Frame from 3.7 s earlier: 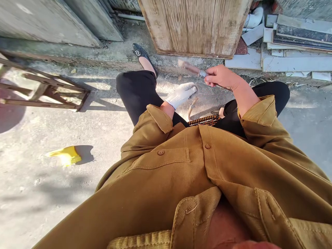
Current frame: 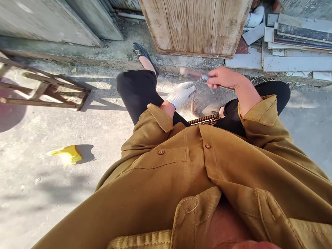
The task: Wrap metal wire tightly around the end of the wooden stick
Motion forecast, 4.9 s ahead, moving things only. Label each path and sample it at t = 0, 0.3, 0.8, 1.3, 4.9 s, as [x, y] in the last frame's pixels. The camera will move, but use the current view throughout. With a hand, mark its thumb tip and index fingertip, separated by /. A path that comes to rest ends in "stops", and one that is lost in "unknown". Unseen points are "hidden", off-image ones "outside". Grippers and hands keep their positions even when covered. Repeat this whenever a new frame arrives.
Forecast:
long wooden stick with wire coil and pale tip: [204, 78] [211, 65] [205, 104] [218, 55] [206, 80]
right hand: [203, 81]/[210, 82] [209, 72]/[212, 77] [210, 106]/[214, 104] [213, 63]/[214, 69] [207, 88]/[211, 90]

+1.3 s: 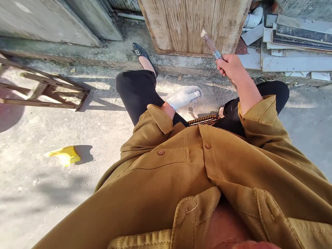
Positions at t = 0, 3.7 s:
long wooden stick with wire coil and pale tip: [217, 56] [206, 81]
right hand: [213, 63]/[213, 69] [207, 88]/[211, 91]

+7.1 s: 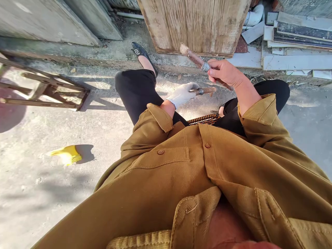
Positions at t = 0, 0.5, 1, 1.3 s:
long wooden stick with wire coil and pale tip: [205, 67] [198, 67] [203, 59] [220, 44]
short brown wooden stick with wire coil: [201, 91] [206, 97] [206, 96] [206, 88]
left hand: [198, 96]/[198, 92] [198, 98]/[198, 93] [198, 93]/[197, 91] [196, 89]/[196, 84]
right hand: [200, 74]/[210, 77] [191, 66]/[199, 74] [198, 63]/[202, 70] [214, 50]/[215, 56]

